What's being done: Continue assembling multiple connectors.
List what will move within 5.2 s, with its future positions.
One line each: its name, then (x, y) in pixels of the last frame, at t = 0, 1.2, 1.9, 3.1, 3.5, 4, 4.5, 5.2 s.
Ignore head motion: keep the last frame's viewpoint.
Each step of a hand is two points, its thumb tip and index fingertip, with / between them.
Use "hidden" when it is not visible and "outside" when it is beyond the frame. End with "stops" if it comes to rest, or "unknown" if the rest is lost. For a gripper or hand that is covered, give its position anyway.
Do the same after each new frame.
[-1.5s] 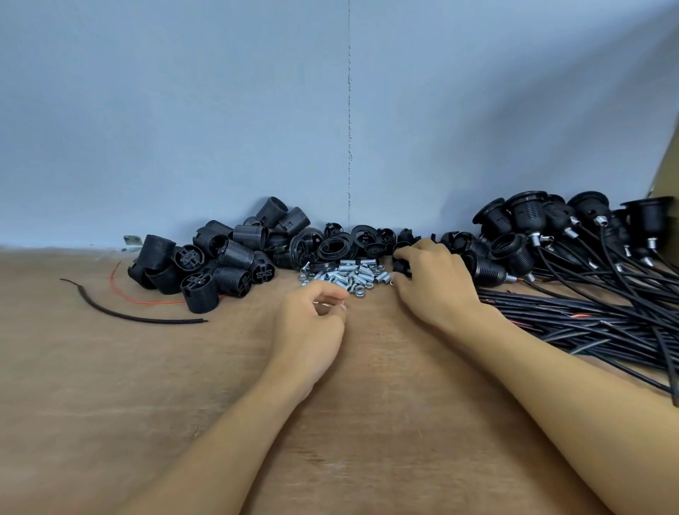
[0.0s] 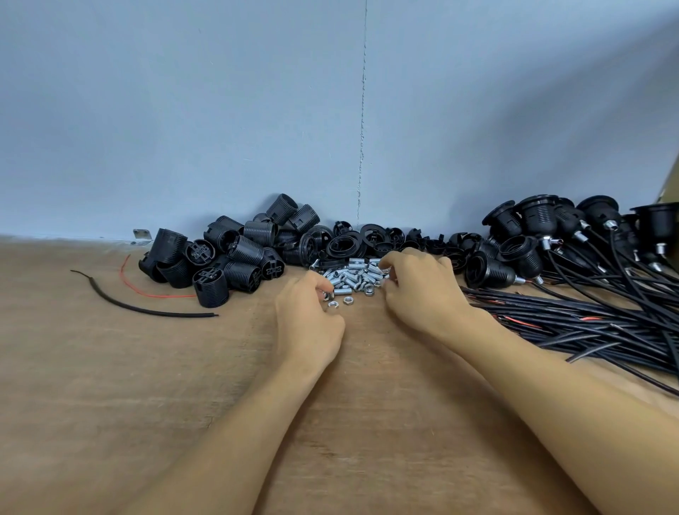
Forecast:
small silver nut: (348, 301) (352, 306) (367, 305) (368, 293) hidden hidden hidden hidden
black plastic socket cap: (394, 275) hidden hidden hidden hidden hidden hidden (412, 301)
left hand: (320, 312)/(332, 285) (350, 306)/(355, 304) (369, 307)/(366, 296) (371, 291)/(377, 296) (372, 297)/(373, 293) (374, 282)/(377, 301) (375, 295)/(373, 295) (374, 297)/(371, 297)
right hand: (385, 276)/(380, 263) (375, 294)/(374, 288) (383, 305)/(382, 298) (383, 294)/(381, 287) (379, 296)/(379, 288) (380, 294)/(379, 294) (380, 283)/(385, 310) (379, 285)/(382, 308)

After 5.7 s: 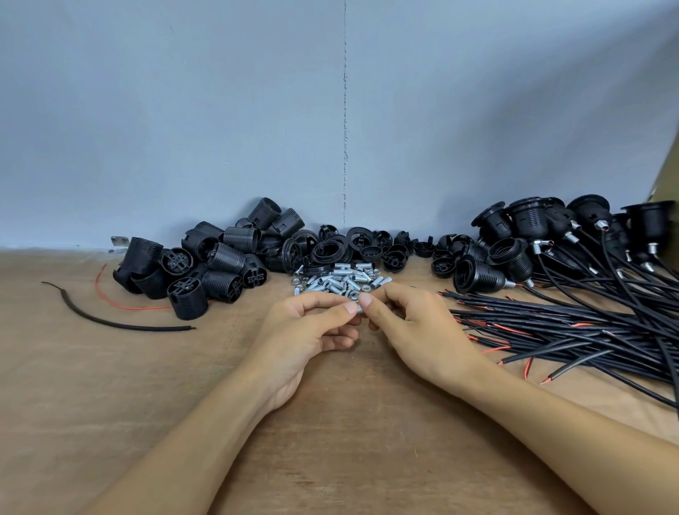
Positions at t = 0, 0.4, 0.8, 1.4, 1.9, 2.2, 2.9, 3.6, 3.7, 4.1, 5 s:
silver threaded metal tube: (359, 306) (356, 304) (357, 308) (362, 309) (373, 303) (376, 300) (377, 299) (379, 299) (376, 300) (401, 264) (370, 290)
small silver nut: hidden hidden hidden (354, 309) (369, 305) (374, 303) (375, 300) (374, 303) (374, 304) (398, 264) (367, 290)
black plastic socket cap: (397, 310) (396, 310) hidden hidden hidden hidden hidden hidden hidden (406, 300) (367, 308)
left hand: (356, 311)/(357, 308) (351, 308)/(353, 306) (357, 317)/(353, 303) (360, 319)/(352, 299) (369, 309)/(355, 292) (367, 323)/(358, 302) (363, 318)/(353, 296) (371, 298)/(359, 299) (367, 305)/(357, 300) (358, 320)/(361, 312) (382, 313)/(374, 293)
right hand: (362, 295)/(366, 319) (359, 299)/(361, 311) (365, 288)/(371, 327) (363, 305)/(361, 310) (375, 295)/(373, 305) (376, 291)/(375, 303) (378, 288)/(375, 303) (377, 289)/(378, 307) (378, 288)/(377, 307) (403, 267)/(402, 269) (376, 293)/(375, 292)

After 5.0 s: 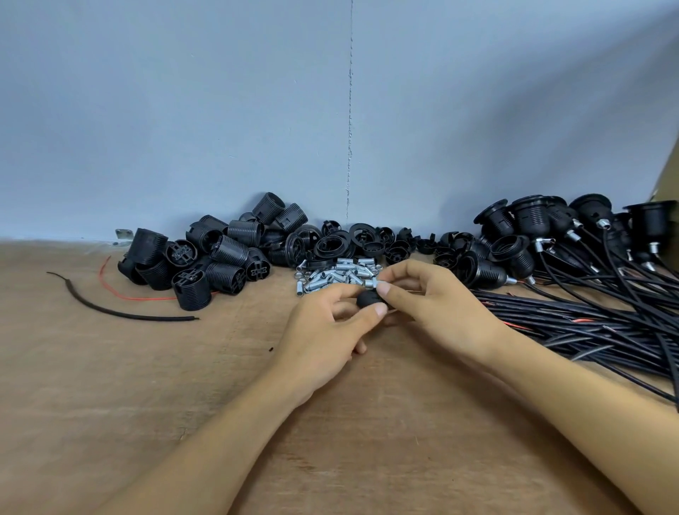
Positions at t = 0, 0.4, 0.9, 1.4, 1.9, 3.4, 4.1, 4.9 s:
silver threaded metal tube: (372, 284) (376, 296) (378, 297) (375, 298) (384, 303) (375, 300) (376, 303) (382, 307)
small silver nut: (369, 284) (369, 297) (372, 298) (372, 298) (379, 303) (371, 300) (372, 302) (380, 307)
left hand: (384, 306)/(376, 286) (368, 317)/(359, 285) (370, 317)/(371, 282) (368, 318)/(377, 287) (379, 311)/(377, 279) (373, 308)/(366, 279) (374, 309)/(367, 280) (386, 319)/(385, 273)
right hand: (378, 286)/(377, 286) (381, 302)/(379, 293) (384, 301)/(376, 290) (380, 297)/(377, 298) (389, 274)/(400, 327) (380, 291)/(378, 301) (378, 295)/(381, 302) (384, 289)/(393, 320)

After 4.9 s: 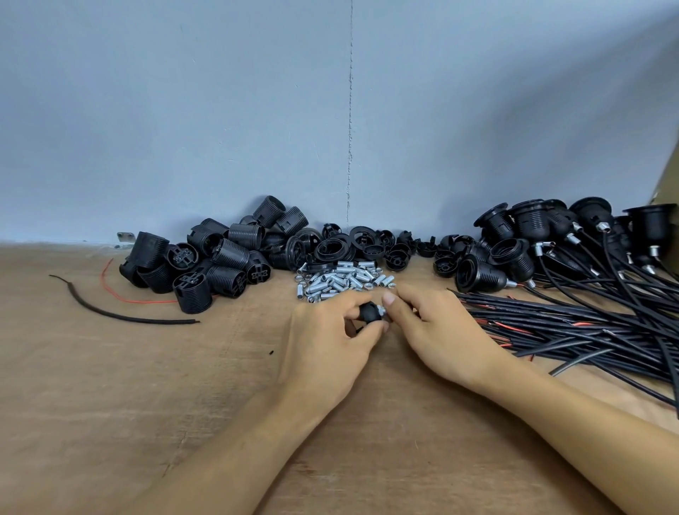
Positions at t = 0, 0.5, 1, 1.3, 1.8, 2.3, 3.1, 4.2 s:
silver threaded metal tube: (382, 310) (388, 301) (372, 302) (369, 317) (367, 330) (366, 323) (365, 313) hidden
small silver nut: (380, 310) (386, 301) (379, 301) (374, 315) (371, 328) hidden hidden hidden
black plastic socket cap: (368, 312) (373, 302) (392, 297) (385, 309) (381, 320) (375, 308) (382, 313) (375, 303)
black cable with red and black leads: hidden hidden hidden hidden (451, 310) (427, 302) (426, 313) (433, 298)
left hand: (386, 322)/(385, 276) (396, 314)/(381, 283) (389, 312)/(385, 278) (383, 325)/(395, 296) (384, 337)/(390, 307) (382, 328)/(381, 294) (385, 328)/(391, 288) (377, 317)/(378, 278)
right hand: (384, 293)/(393, 324) (389, 279)/(400, 323) (389, 315)/(387, 331) (420, 312)/(409, 307) (444, 310)/(450, 309) (399, 300)/(382, 297) (387, 313)/(391, 295) (392, 294)/(399, 307)

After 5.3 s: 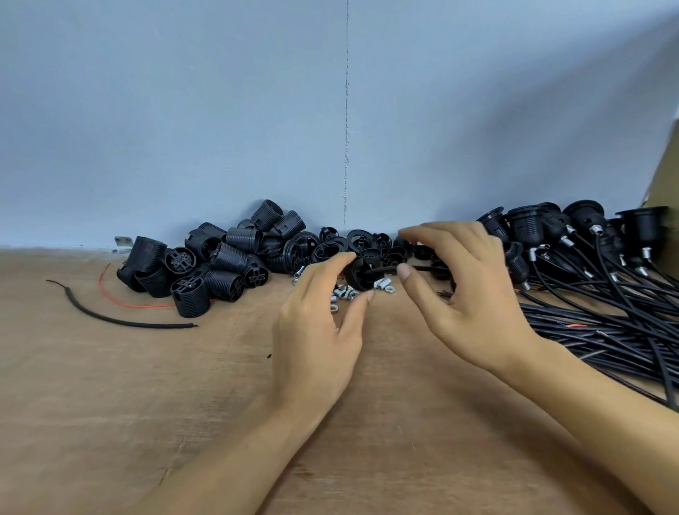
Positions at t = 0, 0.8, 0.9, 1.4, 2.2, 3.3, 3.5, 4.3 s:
silver threaded metal tube: hidden (368, 298) (368, 292) (381, 300) (373, 291) (375, 311) (374, 312) (365, 322)
small silver nut: hidden (365, 294) (364, 288) (377, 295) (369, 291) (372, 310) (370, 310) (360, 322)
black plastic socket cap: (360, 275) (356, 284) (355, 278) (367, 287) (357, 290) (363, 303) (361, 305) (348, 319)
black cable with red and black leads: (424, 269) (348, 249) (338, 246) (323, 269) (422, 288) (454, 320) (453, 323) (440, 326)
black threaded lamp socket body: (190, 296) (190, 296) (190, 296) (190, 296) (190, 296) (190, 296) (190, 296) (169, 290)
left hand: (367, 290)/(351, 254) (360, 282)/(360, 283) (357, 281)/(362, 285) (375, 295)/(367, 288) (366, 304)/(362, 293) (346, 292)/(348, 293) (337, 295)/(342, 289) (204, 306)/(181, 270)
right hand: (403, 268)/(403, 236) (376, 305)/(366, 295) (376, 300)/(365, 299) (383, 304)/(369, 290) (478, 287)/(466, 279) (353, 311)/(351, 296) (349, 310)/(349, 287) (337, 329)/(334, 296)

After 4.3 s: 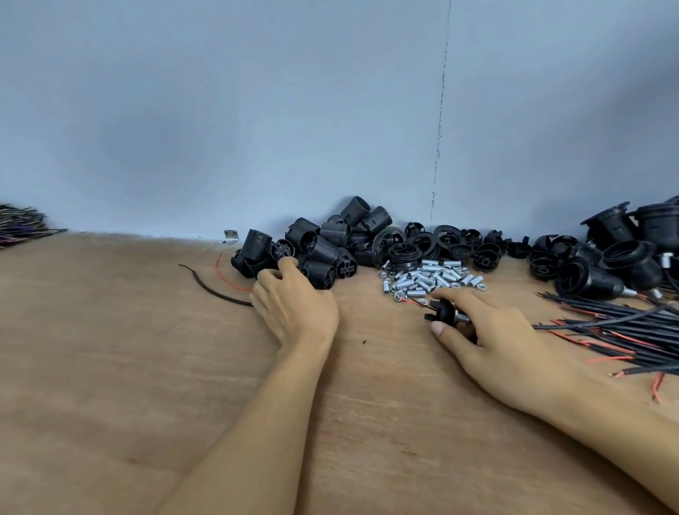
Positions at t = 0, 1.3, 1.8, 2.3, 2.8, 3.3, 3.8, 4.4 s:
black plastic socket cap: (445, 313) (511, 319) (520, 318) (519, 319) (518, 319) (523, 317) (524, 316) (521, 320)
black cable with red and black leads: (552, 327) (631, 318) (635, 318) (635, 317) (634, 318) (635, 316) (644, 318) (639, 315)
black threaded lamp socket body: (278, 276) (443, 309) (441, 310) (443, 314) (449, 314) (454, 316) (449, 310) (454, 315)
left hand: (305, 292)/(286, 259) (448, 328)/(449, 296) (447, 328)/(447, 294) (449, 328)/(455, 298) (473, 333)/(473, 291) (480, 337)/(480, 292) (472, 329)/(474, 291) (473, 333)/(475, 299)
right hand: (433, 322)/(429, 290) (476, 306)/(469, 303) (470, 312)/(482, 323) (471, 313)/(479, 325) (473, 309)/(481, 319) (477, 307)/(483, 316) (478, 303)/(482, 314) (480, 300)/(485, 316)

